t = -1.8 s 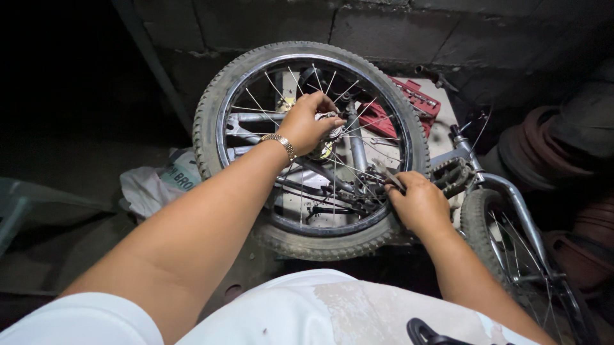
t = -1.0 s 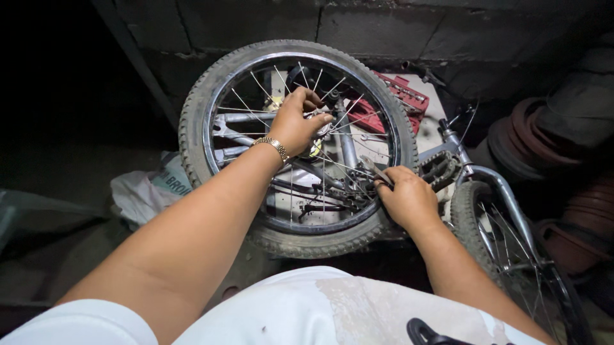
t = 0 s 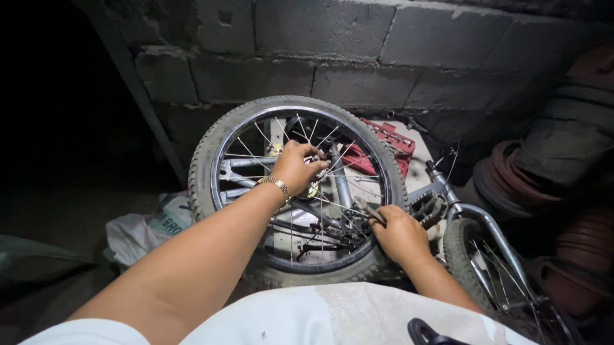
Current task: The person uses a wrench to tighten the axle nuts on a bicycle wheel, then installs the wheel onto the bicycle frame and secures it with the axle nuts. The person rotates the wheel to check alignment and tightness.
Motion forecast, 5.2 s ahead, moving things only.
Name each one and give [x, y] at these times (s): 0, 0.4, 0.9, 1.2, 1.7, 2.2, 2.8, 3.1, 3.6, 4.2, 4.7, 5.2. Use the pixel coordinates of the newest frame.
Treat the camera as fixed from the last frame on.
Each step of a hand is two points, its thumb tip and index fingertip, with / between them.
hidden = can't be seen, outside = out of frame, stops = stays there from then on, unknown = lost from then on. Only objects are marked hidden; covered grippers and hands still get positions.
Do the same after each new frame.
bicycle rear wheel with knobby tire: [298, 190] [296, 190] [299, 189] [298, 190] [299, 193] [297, 190] [287, 192] [279, 188] [278, 190] [281, 187] stops
metal combination wrench: [378, 218] [377, 217] [377, 218] [377, 216] [378, 217] [380, 218] [374, 223] [367, 218] [365, 220] [362, 217] stops
metal axle nut: [319, 158] [318, 160] [321, 159] [322, 155] [318, 158] [313, 158] [300, 163] [294, 171] [295, 167] [297, 162] stops
left hand: [326, 166]/[321, 158] [321, 166]/[321, 153] [329, 164]/[322, 158] [326, 164]/[323, 150] [319, 163]/[324, 157] [319, 169]/[311, 151] [301, 170]/[300, 144] [294, 179]/[292, 162] [297, 174]/[295, 163] [303, 170]/[295, 159] [295, 169]/[298, 156] [301, 167]/[299, 154]
right hand: [372, 221]/[376, 216] [372, 220]/[376, 215] [374, 222]/[376, 216] [374, 221]/[377, 215] [373, 221]/[379, 213] [375, 221]/[379, 218] [364, 226]/[372, 222] [357, 222]/[365, 221] stops

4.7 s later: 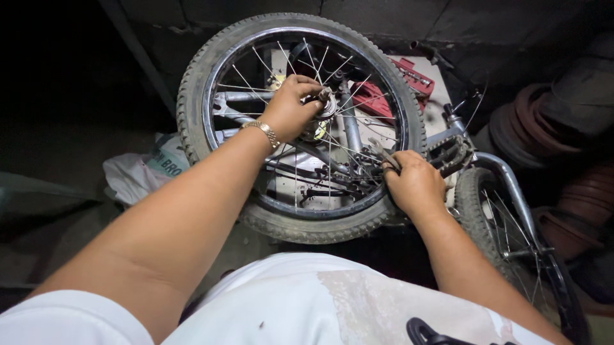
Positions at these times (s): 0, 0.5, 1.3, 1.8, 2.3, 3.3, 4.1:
bicycle rear wheel with knobby tire: [302, 127] [304, 126] [303, 123] [302, 121] [301, 122] [299, 121] [309, 117]
metal combination wrench: [391, 161] [393, 158] [393, 157] [394, 157] [392, 157] [391, 154] [421, 203]
metal axle nut: [322, 97] [325, 94] [325, 93] [325, 90] [325, 90] [321, 87] [328, 83]
left hand: [319, 106]/[323, 91] [326, 104]/[323, 87] [324, 101]/[323, 86] [324, 97]/[323, 84] [328, 100]/[325, 83] [333, 99]/[318, 80] [300, 126]/[295, 121]
right hand: [386, 164]/[390, 161] [388, 163]/[392, 162] [389, 163]/[394, 158] [389, 162]/[394, 159] [388, 162]/[393, 156] [386, 159]/[392, 155] [408, 165]/[420, 161]

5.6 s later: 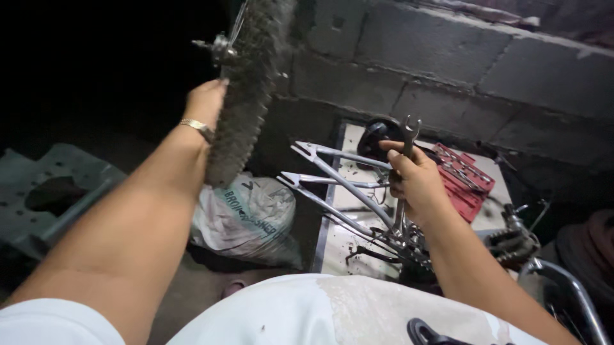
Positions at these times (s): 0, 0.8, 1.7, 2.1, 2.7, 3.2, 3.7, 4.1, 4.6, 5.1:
bicycle rear wheel with knobby tire: [249, 81] [140, 80] [291, 128] [295, 135] [299, 140] [312, 148] [327, 150] [319, 157] [334, 161] [334, 161]
metal combination wrench: [404, 172] [355, 159] [383, 156] [382, 177] [376, 177] [384, 187] [381, 183] [368, 177] [417, 196] [399, 259]
left hand: [226, 80]/[229, 80] [172, 86]/[176, 105] [310, 136]/[301, 156] [318, 142]/[306, 159] [312, 147]/[299, 157] [316, 150]/[320, 166] [210, 124]/[245, 140] [234, 141]/[240, 151] [250, 162]/[252, 169] [247, 161]/[253, 170]
right hand: [390, 154]/[383, 146] [334, 136]/[330, 134] [391, 168]/[384, 137] [367, 184]/[393, 157] [367, 181]/[381, 184] [371, 190]/[384, 195] [369, 183]/[385, 188] [363, 184]/[377, 182] [409, 189]/[415, 196] [405, 218]/[405, 218]

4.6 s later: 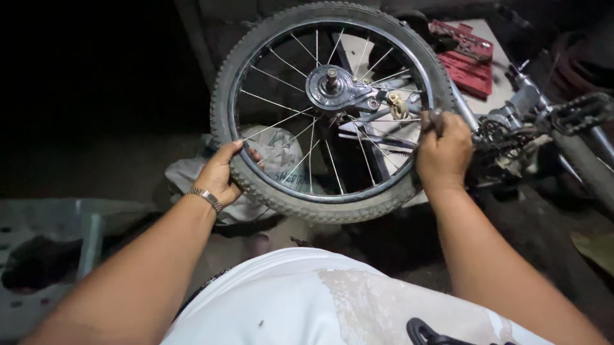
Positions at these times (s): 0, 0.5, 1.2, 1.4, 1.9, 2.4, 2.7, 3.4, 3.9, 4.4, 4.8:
bicycle rear wheel with knobby tire: [332, 111] [331, 110] [247, 111] [265, 118] [316, 124] [324, 117] [318, 122] [321, 123] [328, 127] [333, 129] [343, 132]
metal combination wrench: [436, 121] [430, 193] [364, 174] [374, 185] [403, 206] [412, 209] [415, 207] [418, 203] [421, 204] [424, 206] [437, 223]
left hand: [239, 142]/[245, 150] [236, 144]/[246, 150] [151, 164]/[166, 167] [172, 158]/[186, 164] [231, 141]/[241, 147] [246, 136]/[256, 142] [241, 140]/[250, 146] [244, 143]/[250, 149] [253, 138]/[260, 144] [263, 137]/[271, 144] [280, 141]/[288, 150]
right hand: [426, 116]/[434, 121] [428, 148]/[426, 146] [351, 132]/[350, 132] [365, 144]/[363, 146] [406, 163]/[398, 167] [419, 154]/[405, 161] [420, 154]/[407, 161] [422, 149]/[408, 157] [426, 151]/[410, 161] [428, 154]/[411, 163] [440, 156]/[425, 164]

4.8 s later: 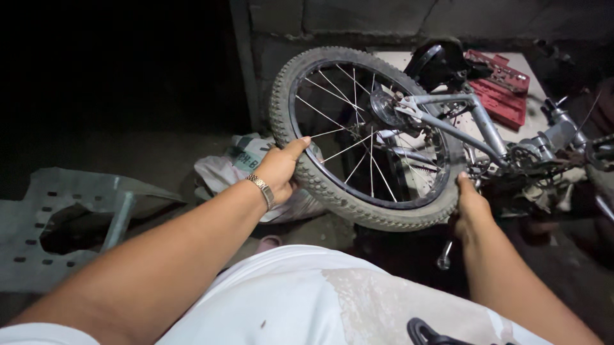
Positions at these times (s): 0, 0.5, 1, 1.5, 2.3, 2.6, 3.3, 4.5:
bicycle rear wheel with knobby tire: [367, 138] [374, 144] [364, 139] [358, 145] [356, 147] [352, 144] stops
metal combination wrench: [451, 241] [448, 254] [449, 273] [457, 275] [438, 268] [432, 268] [424, 268] [423, 265]
left hand: [307, 137]/[314, 147] [298, 189]/[317, 180] [349, 151]/[356, 150] [364, 161]/[368, 164] [366, 158]/[371, 163] [360, 155]/[363, 162] [358, 155]/[363, 157] [360, 150]/[366, 151]
right hand: [462, 175]/[446, 181] [462, 197]/[449, 206] [471, 211]/[455, 225] [475, 214]/[458, 227] [473, 215]/[449, 214] [468, 214]/[445, 211] [467, 207]/[445, 206] [472, 203]/[451, 199]

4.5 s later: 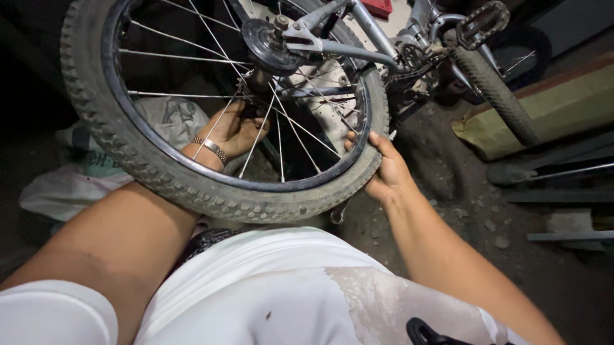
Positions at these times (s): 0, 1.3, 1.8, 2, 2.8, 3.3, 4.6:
bicycle rear wheel with knobby tire: [228, 94] [218, 89] [222, 93] [223, 90] [220, 85] [220, 84] [202, 95]
metal combination wrench: [343, 207] [344, 200] [342, 201] [346, 199] [361, 188] [371, 189] [372, 165]
metal axle nut: [281, 22] [281, 22] [281, 22] [281, 22] [281, 22] [281, 22] [253, 46]
left hand: [245, 100]/[252, 100] [241, 103]/[243, 97] [240, 99]/[242, 94] [250, 106]/[252, 104] [244, 98]/[251, 94] [220, 95]/[236, 104] [216, 36]/[209, 10]
right hand: [372, 133]/[353, 134] [371, 121]/[351, 124] [372, 120]/[352, 122] [373, 119]/[352, 123] [365, 133]/[343, 143] [363, 130]/[356, 143] [359, 120]/[361, 118]

